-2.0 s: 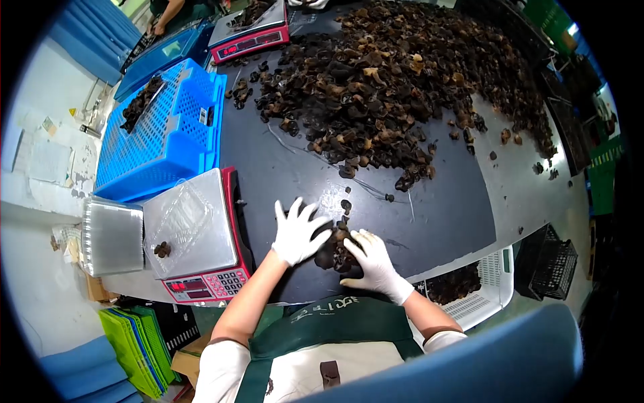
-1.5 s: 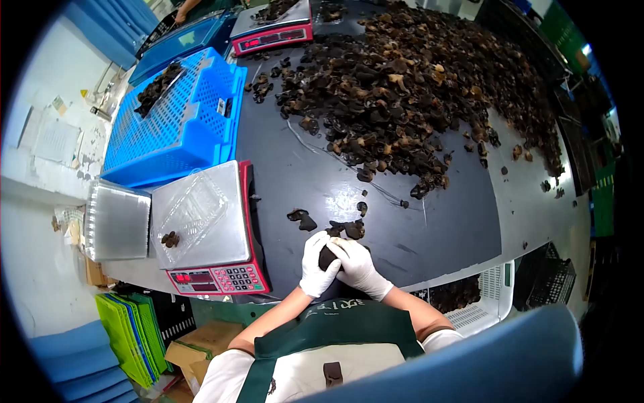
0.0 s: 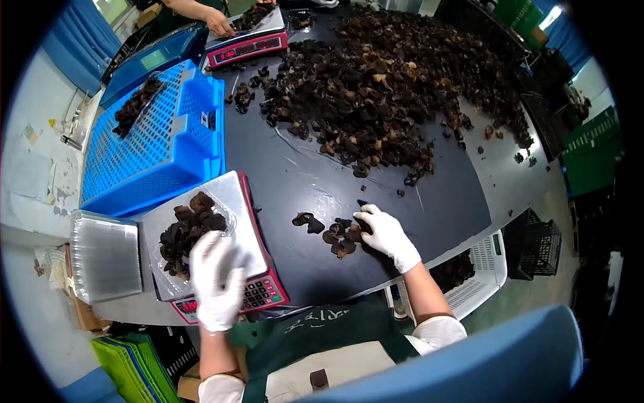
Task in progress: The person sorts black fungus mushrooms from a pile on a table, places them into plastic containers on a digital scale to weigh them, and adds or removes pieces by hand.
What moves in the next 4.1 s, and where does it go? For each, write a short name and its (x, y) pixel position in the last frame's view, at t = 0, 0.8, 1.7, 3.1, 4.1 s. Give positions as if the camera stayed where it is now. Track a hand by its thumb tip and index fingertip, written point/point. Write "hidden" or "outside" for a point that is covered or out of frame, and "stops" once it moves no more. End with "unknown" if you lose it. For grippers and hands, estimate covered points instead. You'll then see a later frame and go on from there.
clear plastic tray: (191, 234) (191, 234) (195, 231) (187, 243) (152, 154)
bunch of black fungus: (191, 232) (191, 232) (190, 232) (188, 239) (153, 152)
small handful of black fungus: (340, 236) (370, 240) hidden hidden hidden
left hand: (240, 269)/(227, 240) (360, 242)/(363, 228) (192, 257)/(178, 241) (169, 285)/(149, 277) (130, 193)/(126, 187)
right hand: (365, 230)/(359, 217) (378, 255)/(375, 237) (209, 226)/(197, 218) (250, 221)/(243, 208) (189, 121)/(193, 116)

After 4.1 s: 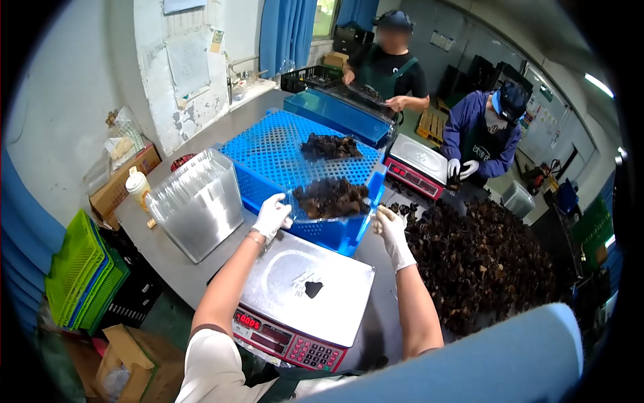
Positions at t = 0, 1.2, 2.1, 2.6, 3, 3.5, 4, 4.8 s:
clear plastic tray: (330, 200) (355, 168) stops
clear plastic tray: hidden hidden hidden hidden (193, 175) (196, 178) (310, 293) (318, 295)
bunch of black fungus: (331, 199) (355, 166) stops
black fungus piece: hidden hidden hidden (382, 360) (390, 346) (374, 344) (359, 324) (329, 280)
left hand: (290, 206)/(284, 195) (302, 216)/(309, 204) (290, 196)/(287, 178) (181, 192)/(178, 193) (185, 191)/(183, 189) (183, 185)/(181, 188) (299, 325)/(301, 323) (396, 355)/(406, 345)
right hand: (376, 211)/(375, 206) (387, 225)/(385, 218) (422, 343)/(423, 337) (387, 362)/(392, 354) (406, 345)/(401, 340) (391, 344)/(385, 337) (332, 326)/(333, 313) outside

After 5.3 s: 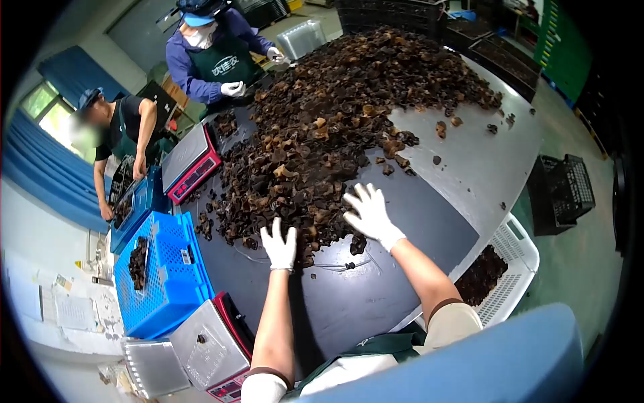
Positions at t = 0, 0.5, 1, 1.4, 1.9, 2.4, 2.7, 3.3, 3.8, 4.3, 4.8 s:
bunch of black fungus: (322, 227) (322, 262) (322, 313) (322, 316) (333, 320) (333, 320) (333, 320) (333, 320) (331, 324) stops
left hand: (292, 230)/(275, 219) (306, 269)/(294, 254) (323, 338)/(319, 334) (325, 343)/(312, 332) (309, 294)/(295, 278) (308, 283)/(304, 283) (318, 264)/(316, 251) (287, 314)/(285, 307) (319, 319)/(317, 312) (318, 323)/(315, 312) (303, 306)/(299, 301)
right hand: (347, 216)/(349, 194) (340, 253)/(333, 236) (343, 317)/(331, 306) (344, 332)/(328, 318) (335, 240)/(333, 226) (347, 286)/(336, 275) (343, 256)/(338, 251) (362, 280)/(357, 280) (422, 289)/(420, 274) (396, 301)/(392, 289) (388, 302)/(383, 291)

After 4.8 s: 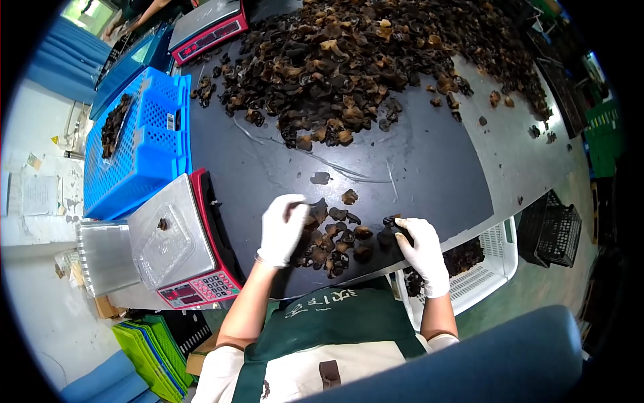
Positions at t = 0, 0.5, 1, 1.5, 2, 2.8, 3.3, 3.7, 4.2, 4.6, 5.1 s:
bunch of black fungus: (332, 242) (332, 242) (332, 242) (315, 242) (324, 237) (317, 214) (123, 262) (154, 253) (161, 249) stops
left hand: (305, 208)/(301, 200) (321, 206)/(321, 197) (326, 204)/(328, 189) (295, 256)/(285, 233) (310, 261)/(272, 212) (295, 219)/(295, 212) (126, 259)/(125, 251) (161, 267)/(139, 243) (148, 282)/(119, 264) (301, 279)/(303, 258) (302, 200)/(324, 200)
right hand: (400, 236)/(400, 222) (401, 232)/(400, 220) (350, 234)/(362, 199) (347, 254)/(342, 225) (353, 259)/(362, 208) (336, 206)/(333, 198) (220, 206)/(219, 207) (162, 255)/(143, 235) (294, 188)/(287, 169) (360, 211)/(356, 201) (311, 221)/(305, 205)

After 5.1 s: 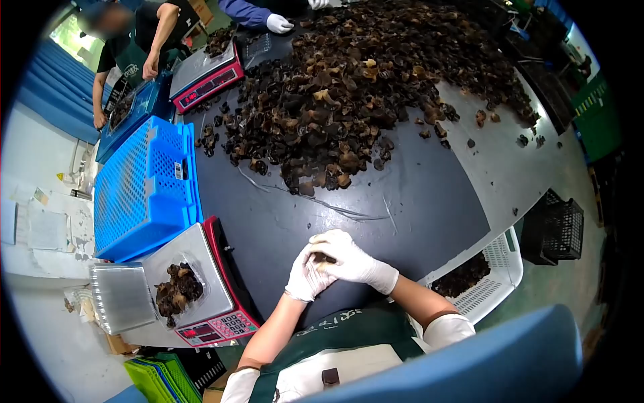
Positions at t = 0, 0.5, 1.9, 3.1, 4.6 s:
bunch of black fungus: (178, 290) (178, 290) (178, 290) (170, 297) (148, 316)
small handful of black fungus: hidden (314, 184) (371, 223) (175, 288) hidden
left hand: (309, 242)/(329, 241) (292, 183)/(289, 171) (292, 229)/(298, 228) (157, 309)/(149, 301) (177, 340)/(144, 308)
right hand: (319, 261)/(312, 248) (328, 213)/(318, 199) (376, 207)/(368, 208) (170, 294)/(168, 289) (171, 301)/(163, 299)

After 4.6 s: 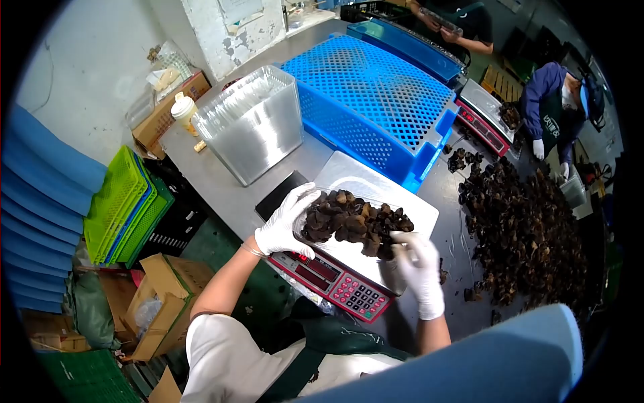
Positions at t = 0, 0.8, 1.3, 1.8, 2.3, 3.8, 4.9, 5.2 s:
clear plastic tray: (356, 225) (361, 227) (361, 227) (361, 227) (361, 227) (361, 227) (382, 97) (402, 72)
bunch of black fungus: (357, 224) (357, 224) (357, 224) (373, 233) (367, 234) (367, 234) (383, 95) (402, 70)
left hand: (313, 261)/(320, 194) (264, 216)/(264, 201) (353, 234)/(362, 202) (352, 241)/(363, 213) (350, 241)/(361, 213) (287, 211)/(290, 198) (335, 110)/(327, 99) (277, 95)/(276, 86)
right hand: (397, 246)/(396, 236) (470, 291)/(474, 283) (422, 252)/(427, 237) (393, 235)/(394, 226) (435, 239)/(441, 234) (472, 278)/(472, 279) (418, 166)/(415, 159) (447, 247)/(444, 253)

